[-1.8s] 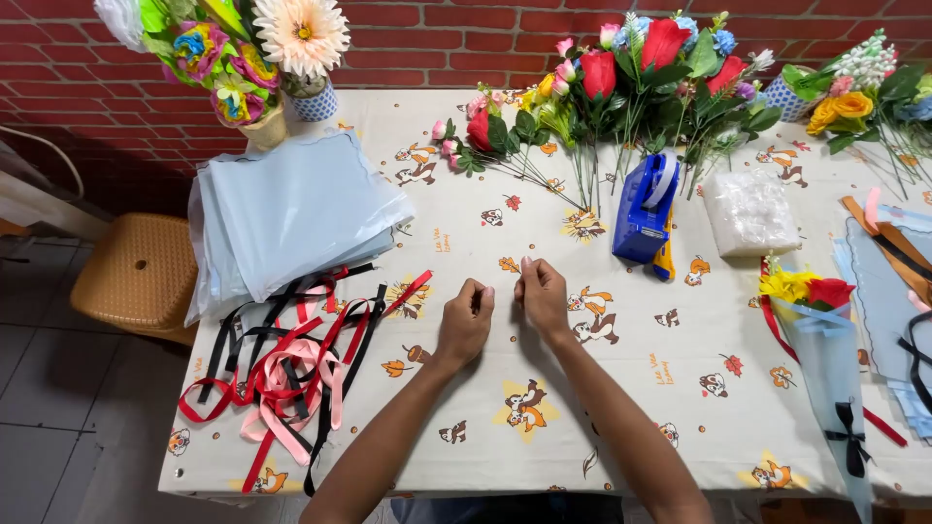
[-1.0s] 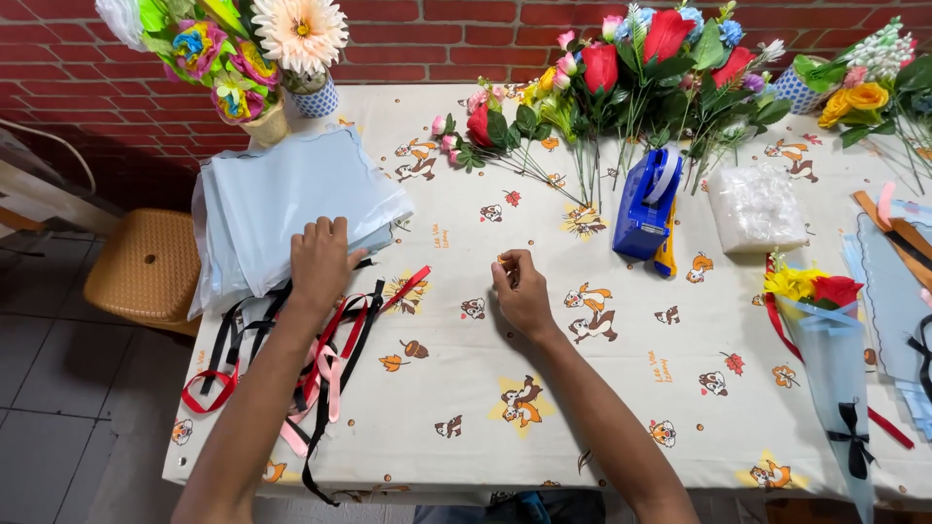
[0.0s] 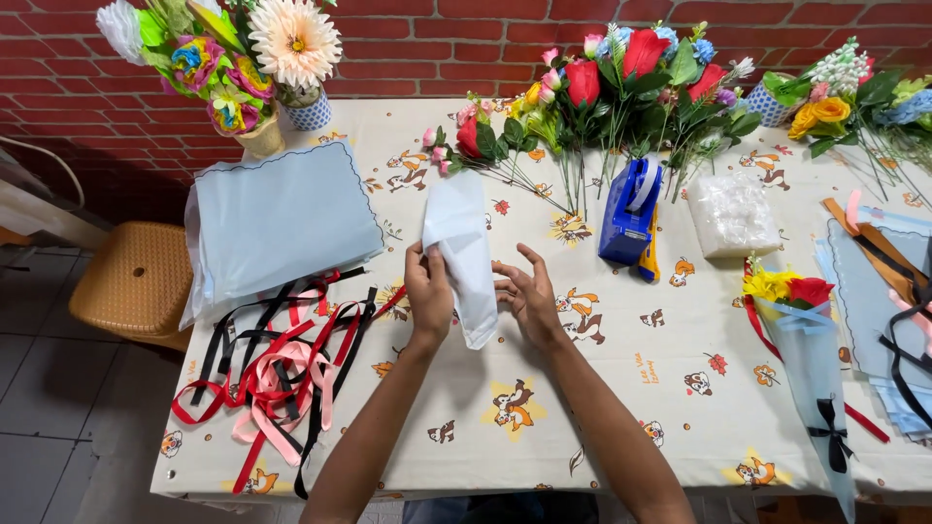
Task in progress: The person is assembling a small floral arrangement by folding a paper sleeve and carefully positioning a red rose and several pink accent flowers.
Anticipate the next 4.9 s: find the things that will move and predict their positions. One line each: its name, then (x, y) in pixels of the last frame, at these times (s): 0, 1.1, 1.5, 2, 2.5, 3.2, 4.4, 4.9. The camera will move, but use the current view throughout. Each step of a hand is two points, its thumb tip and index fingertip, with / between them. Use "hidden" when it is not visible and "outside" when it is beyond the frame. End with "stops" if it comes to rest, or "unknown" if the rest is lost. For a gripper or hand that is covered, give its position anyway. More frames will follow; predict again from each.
translucent white wrapping sheet: (460, 255) (463, 234) (465, 240) (488, 247) (488, 256) (489, 254) (502, 266) (494, 262)
left hand: (432, 250)/(436, 244) (410, 275)/(427, 280) (407, 268)/(428, 271) (416, 277)/(421, 292) (418, 280)/(398, 275) (529, 345)/(514, 300) (526, 355)/(475, 298) (518, 361)/(470, 299)
right hand: (514, 269)/(519, 247) (507, 280)/(549, 255) (511, 283)/(543, 267) (551, 281)/(558, 264) (557, 289)/(571, 266) (586, 284)/(591, 262) (527, 288)/(542, 257) (494, 326)/(486, 302)

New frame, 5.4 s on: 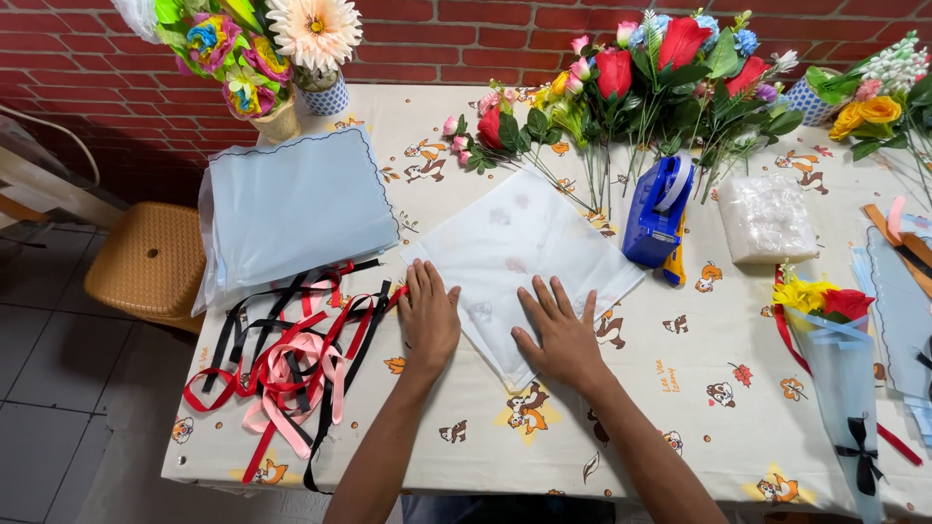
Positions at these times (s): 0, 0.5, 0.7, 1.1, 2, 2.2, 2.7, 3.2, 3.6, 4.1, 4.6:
left hand: (457, 285)/(430, 264) (509, 310)/(519, 292) (514, 315)/(522, 290) (533, 345)/(509, 294) (534, 368)/(510, 293) (525, 366)/(510, 293) (507, 307)/(477, 278) (501, 300)/(481, 263) (534, 328)/(519, 292) (539, 348)/(519, 298) (538, 356)/(500, 295)
right hand: (514, 328)/(518, 291) (504, 340)/(513, 290) (512, 330)/(515, 283) (537, 310)/(545, 277) (522, 320)/(522, 286) (492, 346)/(479, 312) (515, 333)/(540, 280) (511, 343)/(541, 280) (528, 332)/(547, 280) (594, 287)/(592, 272) (520, 316)/(518, 282)

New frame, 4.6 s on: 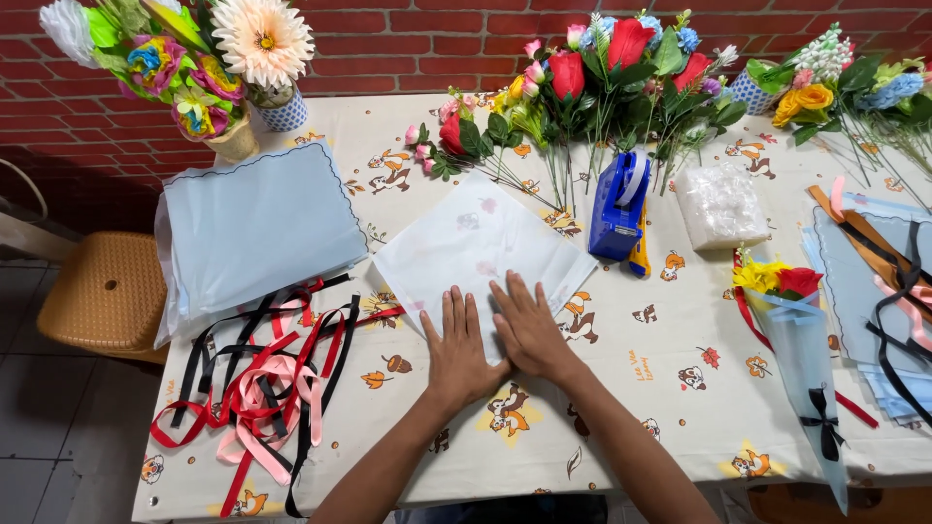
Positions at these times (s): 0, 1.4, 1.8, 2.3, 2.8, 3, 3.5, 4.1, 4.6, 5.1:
red rose with leafy stem: (472, 143) (472, 143) (472, 143) (468, 127) (511, 167) (491, 210) (450, 253) (447, 255) (427, 252) (413, 247)
left hand: (513, 355)/(472, 297) (513, 326)/(514, 298) (532, 334)/(529, 298) (535, 341)/(526, 297) (493, 310)/(501, 290) (461, 287)/(490, 279) (450, 276)/(462, 280) (447, 282)/(460, 282) (432, 279)/(441, 277) (421, 270)/(428, 268)
right hand: (493, 317)/(488, 283) (528, 287)/(538, 262) (531, 218)/(533, 211) (540, 191)/(539, 191) (517, 279)/(508, 269) (495, 316)/(488, 301) (459, 368)/(460, 377) (459, 378)/(449, 382) (459, 379)/(445, 383) (512, 254)/(511, 252)

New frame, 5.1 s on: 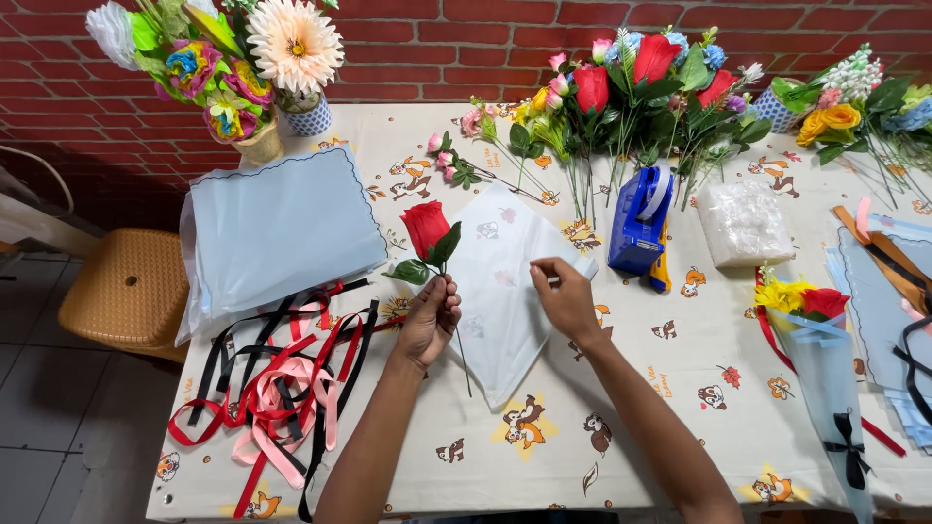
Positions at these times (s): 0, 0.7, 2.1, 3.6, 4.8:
red rose with leafy stem: (435, 258) (443, 259) (441, 261) (512, 224) (500, 230)
pink rosebud sprig: (460, 167) (456, 167) (498, 208) (537, 209) (520, 213)
left hand: (442, 280)/(449, 278) (450, 283)/(459, 277) (453, 283)/(458, 279) (525, 258)/(516, 244) (517, 264)/(512, 255)
right hand: (533, 268)/(531, 265) (534, 202)/(531, 200) (525, 306)/(516, 297) (517, 317)/(509, 308) (508, 319)/(500, 310)

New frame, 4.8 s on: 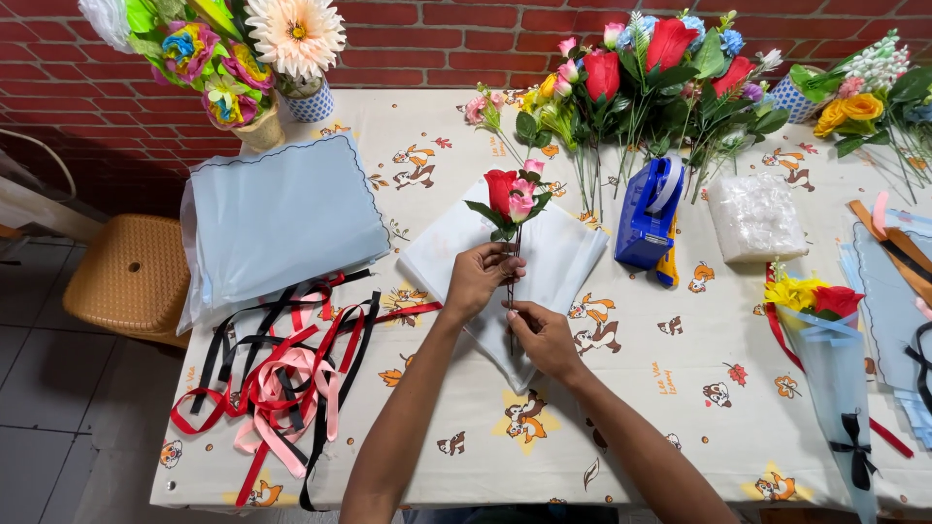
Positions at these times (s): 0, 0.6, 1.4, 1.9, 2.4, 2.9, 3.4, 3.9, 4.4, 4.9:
pink rosebud sprig: (524, 205) (528, 203) (525, 204) (514, 202) (508, 201) (557, 202) (534, 202) (544, 206) (541, 198) (535, 198)
left hand: (521, 257)/(516, 247) (519, 259)/(521, 250) (522, 262)/(523, 255) (516, 262)/(518, 253) (512, 258)/(514, 249) (509, 255)/(513, 247) (522, 265)/(523, 254) stops
right hand: (511, 313)/(502, 304) (517, 311)/(505, 301) (518, 310)/(506, 300) (514, 306)/(514, 309) (519, 304)/(516, 304) (528, 299)/(522, 299) (521, 301)/(516, 299) (519, 305)/(511, 303) stops

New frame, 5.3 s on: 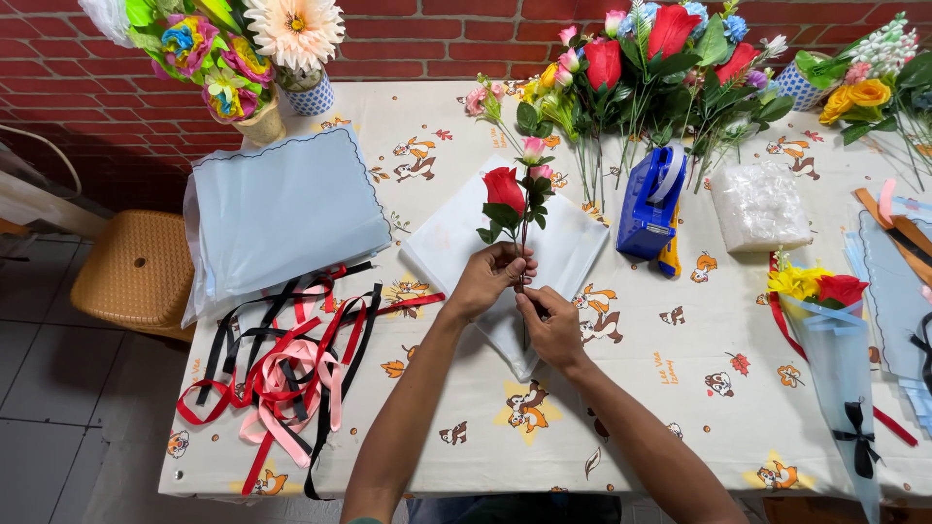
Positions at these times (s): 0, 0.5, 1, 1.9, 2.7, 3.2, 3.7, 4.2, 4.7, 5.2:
red rose with leafy stem: (508, 217) (516, 215) (498, 228) (513, 226) (475, 222) (460, 219) (450, 214) (461, 215) (479, 221) (485, 232)
pink rosebud sprig: (536, 186) (545, 183) (506, 163) (483, 194) (448, 168) (438, 154) (423, 150) (434, 151) (461, 158) (459, 172)
pink rosebud sprig: (569, 68) (569, 68) (569, 68) (569, 68) (569, 68) (569, 68) (566, 65) (621, 60) (517, 186) (527, 192)
left hand: (526, 258)/(531, 252) (526, 259)/(533, 250) (522, 262)/(524, 260) (528, 260)/(524, 265) (506, 252)/(506, 257) (493, 252)/(491, 252) (483, 250)/(482, 247) (494, 247)/(493, 249) (504, 255)/(504, 261) (515, 261)/(512, 266)
right hand: (520, 295)/(515, 290) (520, 293)/(514, 293) (522, 295)/(513, 294) (520, 299)/(519, 297) (545, 270)/(540, 266) (589, 162)/(583, 151) (598, 154)/(601, 149) (596, 153)/(592, 147) (518, 275)/(517, 267) (522, 287)/(518, 280)

